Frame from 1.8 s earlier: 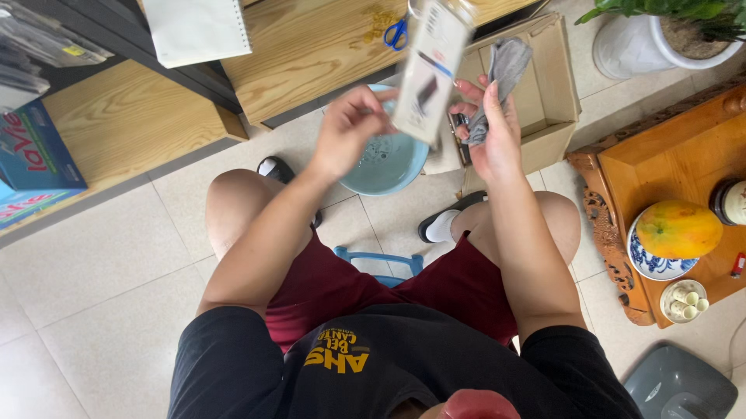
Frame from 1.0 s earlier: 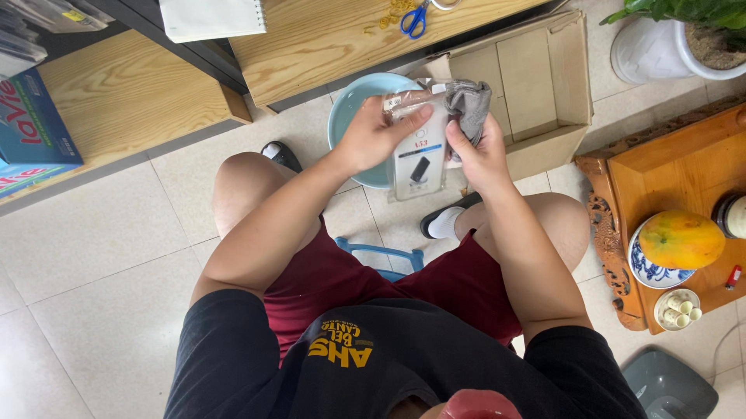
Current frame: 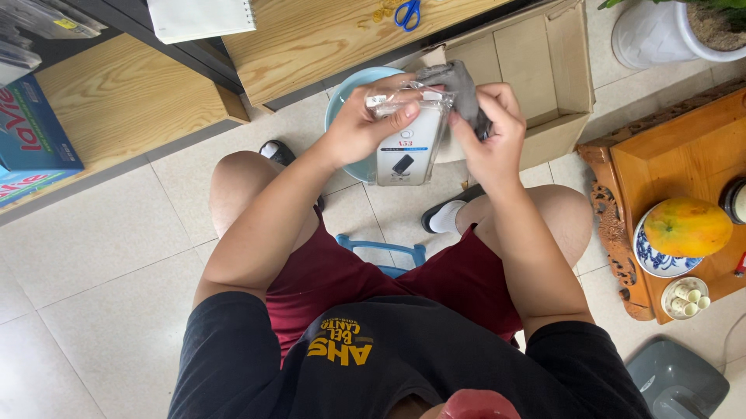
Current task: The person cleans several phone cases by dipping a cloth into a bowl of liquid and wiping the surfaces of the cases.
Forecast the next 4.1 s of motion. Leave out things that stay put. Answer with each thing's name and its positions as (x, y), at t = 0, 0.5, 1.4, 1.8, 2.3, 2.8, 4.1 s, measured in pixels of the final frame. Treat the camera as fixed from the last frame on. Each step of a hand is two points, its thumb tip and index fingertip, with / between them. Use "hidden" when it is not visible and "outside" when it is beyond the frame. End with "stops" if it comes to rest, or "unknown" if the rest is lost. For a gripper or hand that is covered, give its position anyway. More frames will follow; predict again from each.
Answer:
phone case in clear plastic sleeve: (410, 134) (404, 133) (397, 146) (393, 103) (441, 126) hidden (449, 153)
gray cloth: (463, 95) (460, 114) (454, 119) (514, 79) (487, 72) (407, 119) (451, 86)
left hand: (417, 110)/(436, 93) (408, 100)/(428, 94) (401, 101)/(417, 104) (386, 61)/(402, 60) (445, 122)/(458, 71) (446, 138)/(461, 111) (430, 155)/(449, 146)
right hand: (453, 112)/(460, 103) (468, 109)/(471, 117) (444, 149)/(442, 132) (499, 85)/(501, 63) (480, 87)/(479, 66) (415, 136)/(399, 99) (463, 88)/(459, 73)

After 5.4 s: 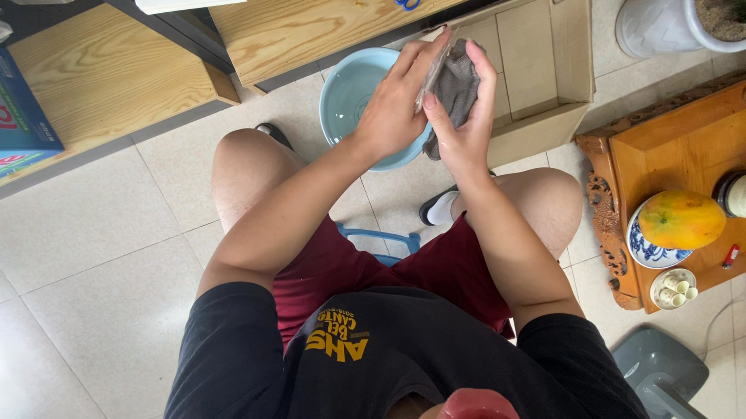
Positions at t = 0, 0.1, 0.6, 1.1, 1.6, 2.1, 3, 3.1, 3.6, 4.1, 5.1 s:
phone case in clear plastic sleeve: (432, 76) (433, 76) (428, 82) (416, 82) (416, 84) (421, 86) (423, 84) (426, 83) (418, 106) (414, 78) hidden
gray cloth: (453, 91) (455, 91) (469, 87) (468, 104) (469, 105) (473, 105) (477, 100) (481, 99) (478, 108) (515, 70) (456, 94)
left hand: (420, 98)/(448, 33) (420, 98)/(449, 32) (437, 94)/(444, 36) (416, 41)/(413, 42) (381, 15)/(382, 47) (383, 20)/(369, 61) (388, 35)/(414, 29) (386, 38)/(415, 27) (412, 91)/(437, 18) (425, 73)/(438, 16) (490, 115)/(510, 75)
right hand: (430, 96)/(471, 47) (431, 97)/(474, 47) (445, 94)/(496, 38) (439, 98)/(462, 59) (441, 99)/(462, 62) (446, 98)/(466, 60) (448, 99)/(471, 59) (451, 98)/(477, 57) (450, 120)/(466, 71) (530, 56)/(582, 24) (450, 120)/(485, 63)

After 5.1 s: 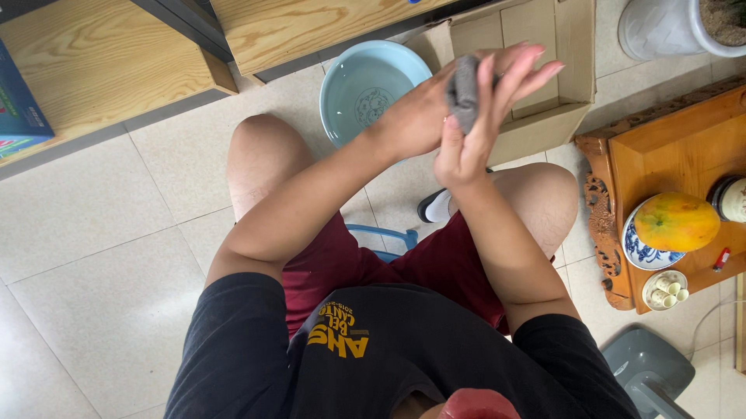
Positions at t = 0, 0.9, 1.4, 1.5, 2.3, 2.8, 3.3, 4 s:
phone case in clear plastic sleeve: hidden hidden (446, 88) (436, 100) (460, 74) (442, 53) (426, 74) (435, 84)
gray cloth: (464, 91) (447, 78) (537, 65) (467, 72) (512, 78) (461, 94) (484, 88) (494, 77)
left hand: (495, 113)/(518, 73) (461, 116)/(493, 69) (451, 90)/(470, 29) (444, 89)/(461, 34) (468, 73)/(459, 46) (436, 65)/(437, 6) (446, 52)/(453, 21) (446, 63)/(457, 17)
right hand: (457, 118)/(495, 60) (448, 95)/(451, 40) (567, 54)/(583, 28) (490, 85)/(507, 54) (538, 49)/(527, 30) (479, 78)/(472, 46) (510, 63)/(498, 45) (518, 67)/(522, 35)

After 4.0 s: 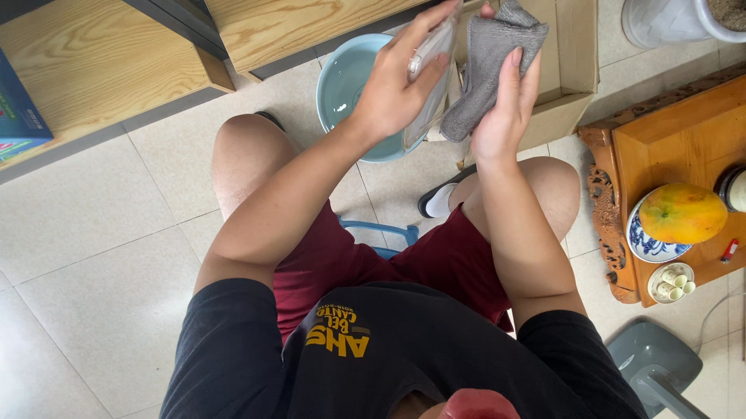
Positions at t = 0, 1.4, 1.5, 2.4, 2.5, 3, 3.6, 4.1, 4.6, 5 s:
phone case in clear plastic sleeve: (431, 76) hidden hidden hidden hidden (420, 58) (391, 50) (395, 50) (433, 25) (433, 25)
gray cloth: (492, 68) (406, 94) (421, 83) (447, 66) (467, 62) (521, 57) (459, 85) (442, 103) (447, 95) (448, 95)
left hand: (442, 54)/(453, 6) (426, 105)/(438, 107) (429, 113)/(439, 114) (437, 116)/(446, 107) (431, 122)/(444, 115) (428, 22)/(418, 7) outside/(355, 6) outside (452, 38)/(423, 20) (448, 39)/(421, 19)
right hand: (516, 57)/(520, 23) (422, 98)/(417, 50) (423, 97)/(411, 59) (453, 81)/(428, 57) (479, 61)/(463, 38) (565, 38)/(555, 24) (496, 53)/(471, 42) (422, 92)/(429, 77) (450, 69)/(450, 54) (454, 66)/(447, 61)

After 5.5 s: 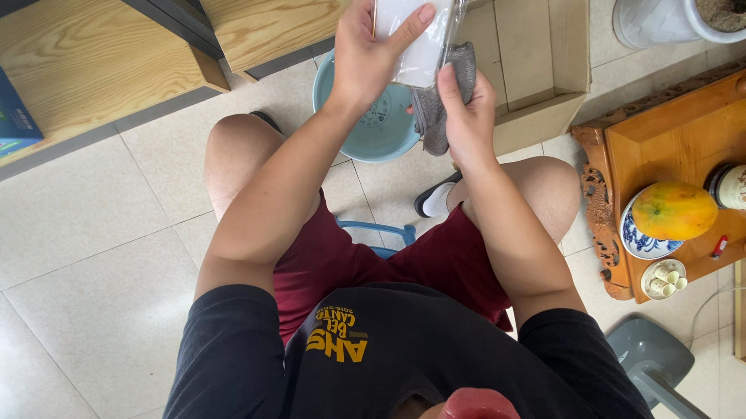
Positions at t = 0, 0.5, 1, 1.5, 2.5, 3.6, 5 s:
phone case in clear plastic sleeve: (414, 26) (411, 29) (411, 30) (449, 58) (418, 44) (475, 93) (482, 105)
gray cloth: (443, 98) (460, 84) (460, 80) (491, 81) (502, 61) (548, 35) (556, 43)
left hand: (430, 10)/(411, 18) (427, 13)/(414, 13) (433, 12)/(412, 17) (448, 69)/(441, 38) (440, 39)/(422, 30) (474, 100)/(472, 81) (480, 114)/(476, 89)
right hand: (441, 68)/(436, 77) (447, 68)/(448, 87) (446, 68)/(449, 83) (528, 46)/(499, 63) (536, 40)/(528, 24) (546, 47)/(552, 27) (574, 41)/(574, 15)

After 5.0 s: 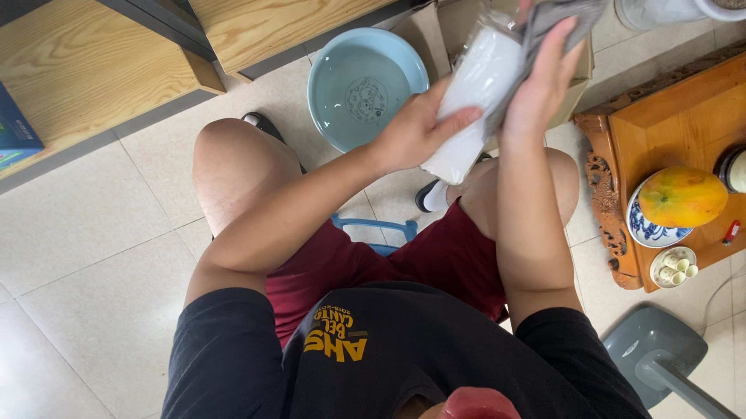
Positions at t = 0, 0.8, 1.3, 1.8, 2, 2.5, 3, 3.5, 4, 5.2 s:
phone case in clear plastic sleeve: (476, 99) (421, 43) (484, 86) (433, 44) (431, 54) (449, 42) (492, 47) (483, 104) (451, 39) (434, 35)
gray cloth: (550, 33) (441, 111) (534, 51) (497, 64) (447, 68) (398, 90) (439, 71) (572, 27) (388, 97) (416, 98)
left hand: (473, 109)/(470, 83) (439, 33)/(415, 16) (480, 109)/(453, 83) (427, 32)/(439, 16) (431, 35)/(451, 10) (412, 24)/(452, 7) (454, 84)/(481, 58) (470, 84)/(499, 64) (439, 15)/(468, 33) (416, 24)/(450, 0)
right hand: (567, 29)/(568, 2) (473, 87)/(448, 46) (528, 62)/(554, 17) (522, 72)/(551, 28) (449, 90)/(460, 24) (406, 109)/(410, 52) (446, 77)/(455, 22) (587, 31)/(597, 3) (390, 118)/(386, 65) (439, 114)/(449, 58)

